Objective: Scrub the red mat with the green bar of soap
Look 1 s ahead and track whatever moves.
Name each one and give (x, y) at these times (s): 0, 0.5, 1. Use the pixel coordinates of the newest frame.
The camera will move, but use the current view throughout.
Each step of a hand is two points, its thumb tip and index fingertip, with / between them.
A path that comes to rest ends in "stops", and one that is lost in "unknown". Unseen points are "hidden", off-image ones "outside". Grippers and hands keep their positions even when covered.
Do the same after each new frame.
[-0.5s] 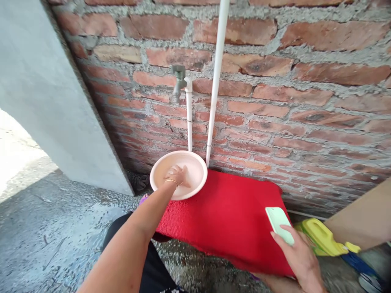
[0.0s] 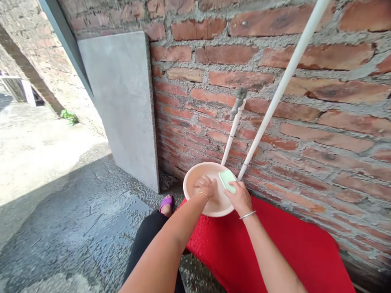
pale green soap-shaped scrub brush: (228, 181) (255, 196) (265, 223)
left hand: (220, 205)/(215, 179) (221, 196)/(218, 186) (247, 193)/(247, 201)
right hand: (226, 190)/(227, 185) (260, 196)/(254, 195) (273, 221)/(263, 221)

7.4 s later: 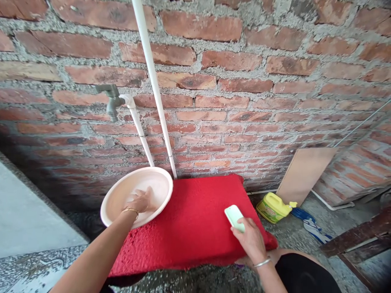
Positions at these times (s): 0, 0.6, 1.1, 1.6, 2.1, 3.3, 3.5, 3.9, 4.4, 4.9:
pale green soap-shaped scrub brush: (235, 218) (226, 233) (228, 233) (191, 243) (224, 227) (198, 207) (199, 209) (179, 220) (184, 217) (217, 204)
right hand: (235, 227)/(237, 224) (232, 245)/(230, 236) (229, 245)/(229, 238) (196, 258)/(195, 251) (215, 238)/(216, 232) (196, 215)/(198, 210) (196, 217)/(198, 213) (180, 230)/(181, 224) (184, 225)/(185, 220) (212, 209)/(215, 207)

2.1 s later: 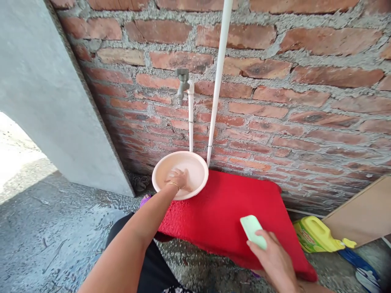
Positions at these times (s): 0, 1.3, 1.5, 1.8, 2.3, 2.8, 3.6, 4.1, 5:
pale green soap-shaped scrub brush: (254, 232) (227, 202) (229, 204) (208, 207) (213, 206) (248, 206) (288, 216) (302, 231) (292, 232)
right hand: (242, 239)/(244, 233) (225, 209)/(226, 204) (224, 211)/(227, 207) (208, 216)/(209, 211) (213, 214)/(214, 209) (242, 210)/(245, 208) (285, 218)/(288, 218) (301, 226)/(301, 230) (288, 234)/(290, 232)

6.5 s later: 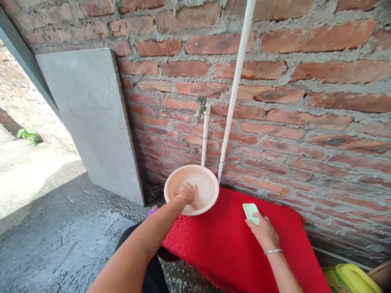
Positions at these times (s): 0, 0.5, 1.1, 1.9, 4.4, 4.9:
pale green soap-shaped scrub brush: (252, 214) (225, 200) (292, 218) (290, 211) (243, 215) (243, 215)
right hand: (250, 218)/(252, 216) (223, 206)/(226, 202) (287, 218)/(291, 219) (286, 215)/(289, 214) unknown

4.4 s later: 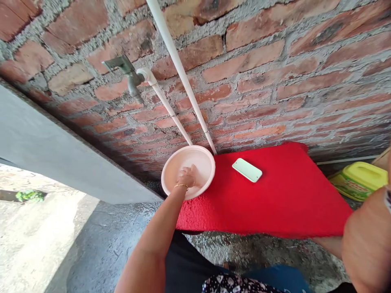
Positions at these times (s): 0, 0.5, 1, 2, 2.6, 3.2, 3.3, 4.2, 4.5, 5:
pale green soap-shaped scrub brush: (247, 170) (247, 170) (247, 170) (252, 172) (283, 187) (354, 199) (319, 203) (264, 217) (247, 222) (260, 240)

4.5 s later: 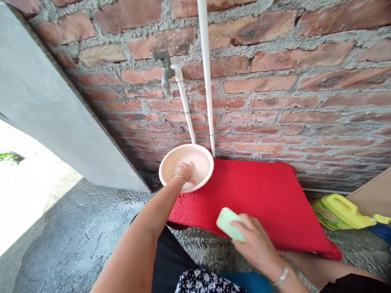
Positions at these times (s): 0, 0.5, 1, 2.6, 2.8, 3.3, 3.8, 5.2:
pale green soap-shaped scrub brush: (232, 225) (240, 245) (261, 235) (292, 218) (336, 232) (332, 233) (276, 207) (218, 168)
right hand: (239, 237)/(233, 227) (252, 249)/(239, 247) (268, 251)/(258, 238) (290, 225)/(290, 217) (323, 231)/(328, 229) (324, 234)/(328, 230) (274, 215)/(275, 210) (214, 172)/(217, 169)

